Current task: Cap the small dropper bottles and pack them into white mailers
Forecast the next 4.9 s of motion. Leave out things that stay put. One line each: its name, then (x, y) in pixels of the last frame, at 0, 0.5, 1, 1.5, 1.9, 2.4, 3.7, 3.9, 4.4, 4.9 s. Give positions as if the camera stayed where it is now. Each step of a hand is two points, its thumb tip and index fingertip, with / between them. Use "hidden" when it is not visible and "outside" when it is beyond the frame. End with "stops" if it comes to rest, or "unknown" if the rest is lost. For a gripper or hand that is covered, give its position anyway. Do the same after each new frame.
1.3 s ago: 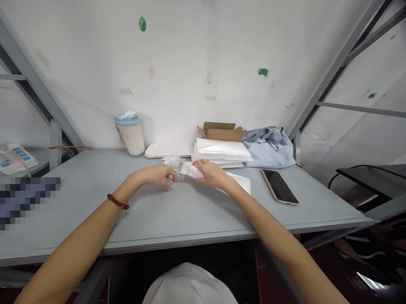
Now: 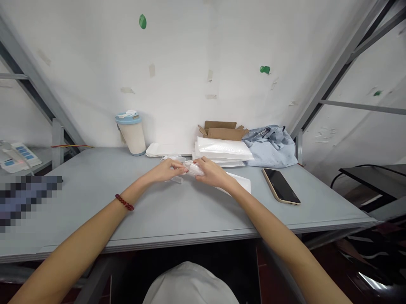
small dropper bottle: (177, 180) (176, 177) (181, 164) (185, 166) hidden hidden hidden hidden hidden hidden
left hand: (189, 170)/(185, 176) (178, 180)/(179, 177) (179, 164)/(181, 161) (184, 168)/(181, 171) (182, 176)/(182, 181) (172, 175)/(176, 171) (184, 179)/(181, 183) (184, 180)/(185, 184) (185, 175)/(180, 175) (183, 183)/(175, 189)
right hand: (198, 177)/(193, 164) (200, 179)/(196, 166) (197, 178)/(193, 163) (197, 178)/(191, 164) (196, 182)/(189, 170) (199, 186)/(193, 169) (197, 186)/(189, 171) (198, 186)/(189, 172) (198, 186)/(187, 171) (190, 186)/(187, 188)

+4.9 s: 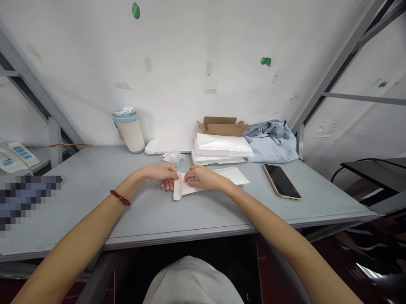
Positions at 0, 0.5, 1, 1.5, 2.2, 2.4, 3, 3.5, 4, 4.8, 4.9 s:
white bubble mailer: (213, 179) (214, 178) (215, 178) (215, 180) (227, 182) (226, 179) (223, 178) stops
white bubble mailer: (169, 146) (169, 146) (169, 146) (169, 146) (169, 146) (169, 146) (169, 146) (169, 146) (170, 146) (161, 139) (160, 137)
left hand: (182, 180)/(174, 186) (183, 184)/(187, 183) (185, 184)/(183, 185) (179, 187)/(186, 183) (204, 178)/(192, 185) (207, 182)/(196, 190) (174, 153)/(171, 161) (150, 152)/(151, 149) (153, 152)/(154, 148) (138, 138)/(135, 134) (135, 137)/(133, 132)
right hand: (190, 182)/(186, 185) (197, 191)/(189, 184) (182, 195)/(181, 188) (193, 191)/(195, 194) (202, 165)/(202, 170) (200, 166)/(201, 170) (199, 164)/(198, 164) (194, 169)/(196, 171) (193, 170)/(197, 173) (196, 163)/(199, 164) (200, 160)/(202, 162)

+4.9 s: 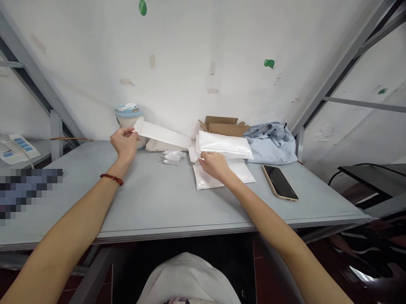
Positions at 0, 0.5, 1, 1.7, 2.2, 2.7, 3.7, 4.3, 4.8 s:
white bubble mailer: (164, 133) (156, 125) (177, 145) (216, 168) (210, 169) (210, 173) (218, 169) stops
left hand: (137, 133)/(135, 129) (119, 118)/(116, 114) (152, 132)/(149, 131) (187, 155)/(189, 160) (184, 168)/(183, 167) (180, 176)/(177, 177) (172, 156)/(168, 160) (173, 156)/(168, 160) (167, 155)/(167, 155)
right hand: (200, 159)/(203, 161) (202, 154)/(203, 155) (186, 164)/(195, 141) (191, 173)/(194, 146) (189, 179)/(187, 152) (190, 179)/(183, 163) (198, 170)/(194, 157) (196, 171)/(194, 156) (195, 172)/(192, 157)

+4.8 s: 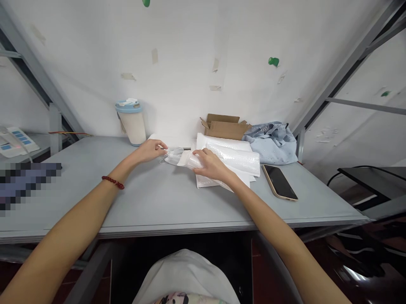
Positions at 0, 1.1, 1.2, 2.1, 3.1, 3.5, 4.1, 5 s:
white bubble mailer: (219, 168) (221, 169) (221, 169) (221, 172) (221, 172) (221, 171) (206, 159) (215, 154)
small dropper bottle: (173, 153) (188, 160) hidden hidden hidden hidden hidden hidden
left hand: (168, 152)/(168, 152) (186, 165)/(185, 169) (188, 168)/(186, 174) (166, 147)/(164, 149) (185, 164)/(183, 169) (166, 152)/(165, 155) (178, 148)/(171, 155) (183, 157)/(190, 147)
right hand: (196, 170)/(193, 155) (195, 172)/(193, 158) (196, 174)/(192, 159) (196, 173)/(192, 159) (196, 175)/(193, 161) (196, 174)/(193, 160) (198, 162)/(190, 144) (201, 154)/(190, 151)

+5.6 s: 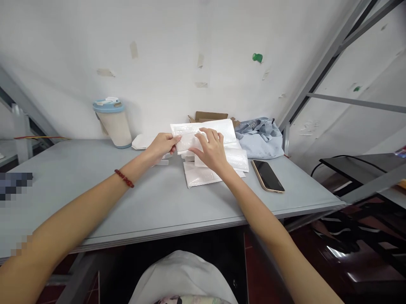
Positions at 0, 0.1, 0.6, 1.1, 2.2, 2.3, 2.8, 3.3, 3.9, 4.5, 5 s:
white bubble mailer: (204, 136) (208, 139) (214, 141) stops
white bubble mailer: (149, 141) (149, 141) (149, 141) (161, 140) (174, 133) (183, 131) (182, 143) (189, 158) (198, 159) (206, 154) (205, 155)
left hand: (181, 138)/(177, 145) (190, 138)/(184, 143) (156, 145)/(156, 145) (153, 148)/(156, 150) (164, 144)/(168, 146) (169, 148)/(174, 151) (166, 143)/(167, 141) (168, 150)/(170, 147) (173, 157)/(169, 159) (152, 157)/(152, 155) (154, 157)/(153, 154)
right hand: (192, 146)/(195, 137) (194, 148)/(197, 138) (209, 144)/(206, 143) (209, 143)/(206, 143) (195, 147)/(184, 136) (197, 147)/(186, 137) (207, 145)/(199, 148) (185, 168)/(181, 143) (187, 165)/(179, 146) (194, 156)/(190, 145) (191, 156)/(189, 146)

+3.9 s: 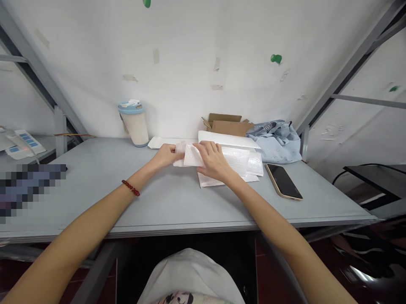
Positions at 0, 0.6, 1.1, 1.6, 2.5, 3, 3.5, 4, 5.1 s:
small dropper bottle: hidden (174, 155) (173, 152) (168, 145) hidden hidden hidden hidden hidden
small dropper bottle: hidden hidden hidden hidden (171, 158) (169, 159) (166, 142) (180, 149) hidden
left hand: (187, 157)/(183, 158) (167, 156)/(166, 153) (169, 155)/(168, 153) (164, 145)/(161, 143) (168, 147)/(168, 147) (162, 164)/(165, 163) (164, 141)/(162, 142) (178, 149)/(176, 151) (187, 152)/(181, 159)
right hand: (200, 165)/(193, 146) (207, 156)/(203, 145) (204, 156)/(202, 147) (206, 157)/(202, 148) (203, 157)/(201, 146) (203, 157)/(201, 147) (203, 159)/(201, 149) (203, 159)/(200, 148) (203, 161)/(194, 150)

